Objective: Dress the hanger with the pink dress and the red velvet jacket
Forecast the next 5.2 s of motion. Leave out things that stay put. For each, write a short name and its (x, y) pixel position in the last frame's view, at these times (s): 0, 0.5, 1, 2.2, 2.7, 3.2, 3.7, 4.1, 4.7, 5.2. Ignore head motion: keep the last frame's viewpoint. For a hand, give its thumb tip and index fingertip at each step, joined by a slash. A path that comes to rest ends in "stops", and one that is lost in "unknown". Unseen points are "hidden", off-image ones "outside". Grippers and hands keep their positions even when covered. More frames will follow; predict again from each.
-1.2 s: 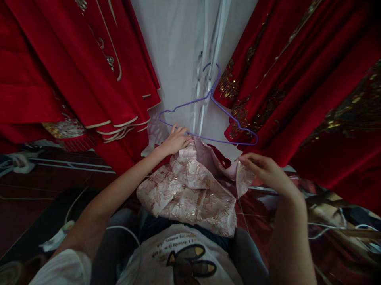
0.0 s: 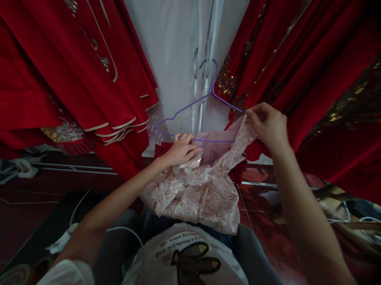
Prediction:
pink brocade dress: (196, 184) (195, 183) (195, 180) (194, 180) (195, 176) (194, 178) (195, 180) (194, 178) (192, 197) (192, 197)
red velvet jacket: (163, 150) (163, 150) (163, 150) (163, 150) (161, 158) (151, 140) (169, 153) (171, 145) (175, 133) (181, 126)
purple wire hanger: (210, 107) (210, 106) (210, 105) (212, 104) (212, 103) (210, 105) (209, 104) (206, 104) (211, 91) (211, 91)
left hand: (199, 151)/(196, 153) (161, 129)/(161, 133) (151, 124)/(153, 127) (171, 110)/(170, 116) (164, 143)/(162, 142) (152, 107)/(150, 112) (185, 99)/(184, 105) (202, 103)/(195, 107) (179, 111)/(176, 116) (176, 110)/(175, 115)
right hand: (250, 112)/(248, 112) (249, 115)/(247, 121) (251, 115)/(249, 119) (251, 117)/(251, 122) (248, 117)/(247, 123) (245, 118)/(248, 123) (245, 122)/(252, 127) (238, 124)/(247, 129) (217, 114)/(216, 121) (217, 113)/(222, 109)

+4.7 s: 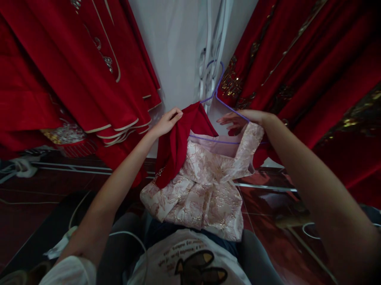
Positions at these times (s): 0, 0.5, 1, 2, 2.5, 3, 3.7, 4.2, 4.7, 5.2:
red velvet jacket: (180, 136) (186, 128) (194, 121) (208, 143) (208, 146) stops
left hand: (184, 114)/(181, 119) (181, 112)/(180, 118) (181, 114)/(180, 117) (211, 136)/(209, 137) (206, 148)/(203, 143) (215, 144)/(206, 141) (201, 148)/(198, 142) (209, 146)/(208, 144) (209, 146)/(207, 145) (210, 147)/(209, 148)
right hand: (224, 117)/(222, 124) (223, 116)/(228, 112) (269, 113)/(266, 108) (214, 140)/(216, 133) (214, 151)/(218, 142) (224, 149)/(232, 146) (211, 149)/(213, 143) (214, 150)/(218, 142) (216, 147)/(214, 143) (217, 145)/(214, 138)

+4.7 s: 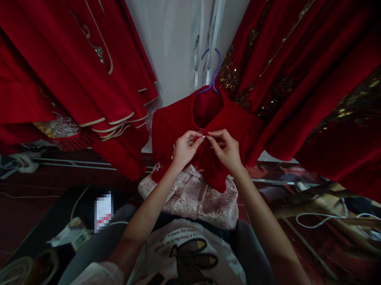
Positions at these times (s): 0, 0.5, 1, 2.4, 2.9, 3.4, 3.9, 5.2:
left hand: (204, 139)/(202, 137) (205, 140)/(204, 140) (207, 140)/(205, 141) (180, 147)/(178, 145) (180, 147)/(177, 145) (181, 150)/(181, 145) (179, 148)/(179, 144) (183, 170)/(179, 167)
right hand: (210, 139)/(208, 135) (210, 137)/(208, 131) (210, 140)/(210, 131) (189, 158)/(193, 149) (183, 155)/(188, 147) (185, 148)/(185, 143) (188, 147)/(186, 144) (195, 181)/(197, 173)

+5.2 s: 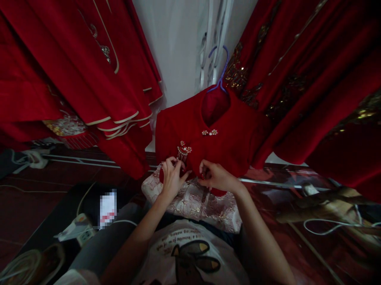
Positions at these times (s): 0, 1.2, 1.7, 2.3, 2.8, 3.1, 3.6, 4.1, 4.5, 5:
left hand: (187, 171)/(183, 168) (191, 173)/(191, 169) (191, 173)/(193, 172) (168, 157)/(169, 155) (193, 176)/(191, 172) (195, 175)/(191, 173) (194, 169)/(190, 165) (188, 150)/(189, 149) (193, 147)/(199, 146) (211, 133)/(214, 132)
right hand: (199, 183)/(201, 175) (193, 171)/(193, 167) (195, 171)/(194, 168) (223, 167)/(217, 155) (200, 174)/(199, 170) (196, 173)/(196, 171) (198, 174)/(197, 172) (204, 176)/(202, 175) (207, 177)/(205, 176) (220, 174)/(215, 168)

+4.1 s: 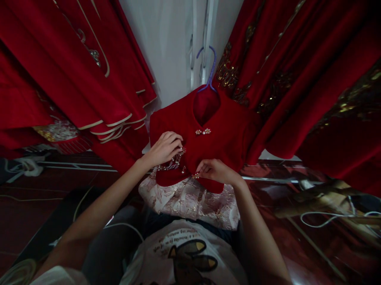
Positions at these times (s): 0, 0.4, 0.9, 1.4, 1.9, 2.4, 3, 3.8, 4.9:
pink brocade dress: (190, 201) (190, 201) (190, 201) (190, 201) (190, 201) (190, 201) (190, 201) (190, 201) (189, 185)
red velvet jacket: (201, 139) (202, 139) (203, 138) (202, 139) (203, 141) (202, 140) (202, 140) (205, 114) (191, 140)
left hand: (182, 150)/(182, 149) (186, 147)/(192, 146) (203, 132)/(206, 131) (209, 133)/(210, 133) (208, 136)/(211, 134) (212, 134)/(208, 133) (191, 138)/(185, 138) (172, 120)/(169, 113) (163, 153)/(159, 159)
right hand: (199, 175)/(197, 173) (201, 176)/(199, 174) (214, 172)/(209, 166) (212, 172)/(207, 167) (211, 172)/(207, 167) (208, 174)/(204, 169) (199, 128)/(202, 117) (244, 108)/(252, 119) (260, 149)/(260, 158)

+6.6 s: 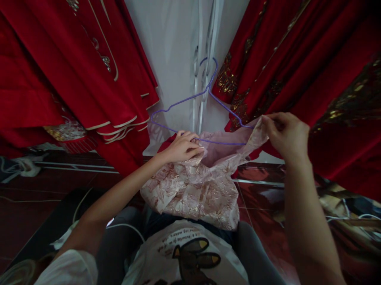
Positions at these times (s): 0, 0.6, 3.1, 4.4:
pink brocade dress: (195, 182) (196, 181) (193, 174) (193, 176)
red velvet jacket: (167, 144) (167, 144) (162, 157) (155, 164)
left hand: (202, 152)/(201, 153) (197, 135)/(196, 137) (166, 151)/(169, 145) (162, 148)/(156, 151)
right hand: (262, 120)/(262, 119) (247, 114)/(245, 113) (242, 116)/(239, 117) (241, 116)/(239, 117)

